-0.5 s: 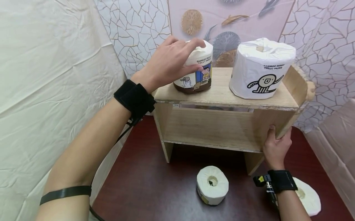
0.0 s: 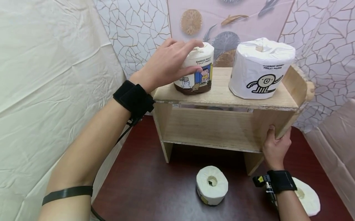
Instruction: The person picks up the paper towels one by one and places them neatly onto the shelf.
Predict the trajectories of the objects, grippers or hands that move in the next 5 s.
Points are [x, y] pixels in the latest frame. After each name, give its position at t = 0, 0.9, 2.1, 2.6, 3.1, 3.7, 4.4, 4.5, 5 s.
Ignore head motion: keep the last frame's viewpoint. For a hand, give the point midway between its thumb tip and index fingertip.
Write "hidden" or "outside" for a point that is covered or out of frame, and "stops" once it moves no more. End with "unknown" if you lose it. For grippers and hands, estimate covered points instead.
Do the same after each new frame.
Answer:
left hand: [206, 59] [211, 49] [214, 55] [211, 58] [207, 61] [207, 56] [185, 69] [183, 72] [173, 90]

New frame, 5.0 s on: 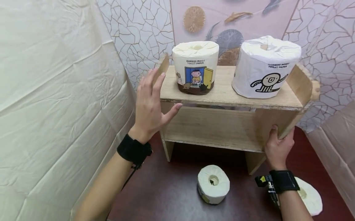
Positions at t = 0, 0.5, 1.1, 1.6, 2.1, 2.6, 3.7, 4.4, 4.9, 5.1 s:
left hand: [176, 89] [162, 102] [165, 109] [169, 111] [169, 115] stops
right hand: [282, 120] [281, 121] [282, 120] [282, 120] [282, 121] [282, 121] [277, 147] [284, 175] [290, 183] [288, 182]

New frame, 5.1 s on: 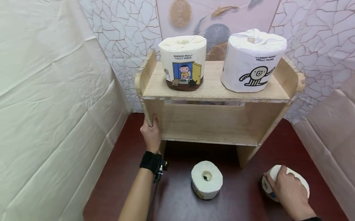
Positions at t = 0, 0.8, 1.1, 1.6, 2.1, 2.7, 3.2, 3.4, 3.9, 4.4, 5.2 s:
toilet paper roll in cream and brown cartoon wrapper: [285, 184] [283, 183] [282, 183] [282, 183] [284, 183] [285, 183] [286, 184] [286, 184] [281, 179] [278, 176] [270, 162]
right hand: [277, 173] [279, 171] [279, 171] [279, 170] [277, 173] [276, 172] [277, 172] [277, 170] [272, 167] [268, 164] [259, 152]

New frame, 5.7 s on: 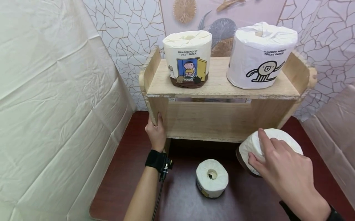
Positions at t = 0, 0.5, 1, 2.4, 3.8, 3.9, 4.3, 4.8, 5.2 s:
toilet paper roll in cream and brown cartoon wrapper: [269, 153] [261, 140] [252, 127] [244, 119] stops
right hand: [259, 143] [253, 130] [243, 119] [234, 107] [233, 109] [233, 110] [234, 109] [236, 105] [234, 104]

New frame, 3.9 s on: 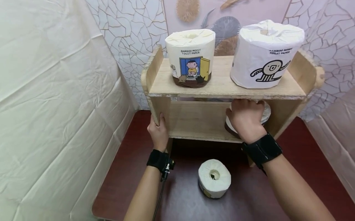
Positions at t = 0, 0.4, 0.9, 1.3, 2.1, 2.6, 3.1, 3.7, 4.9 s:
right hand: [237, 110] [237, 109] [239, 105] [237, 104] [241, 110] [243, 112] [244, 112] [243, 112] [233, 93]

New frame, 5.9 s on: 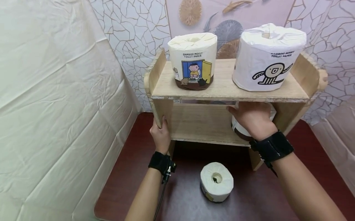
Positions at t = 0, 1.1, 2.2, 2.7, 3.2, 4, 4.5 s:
right hand: [236, 98] [241, 100] [245, 109] [241, 110] [242, 113] stops

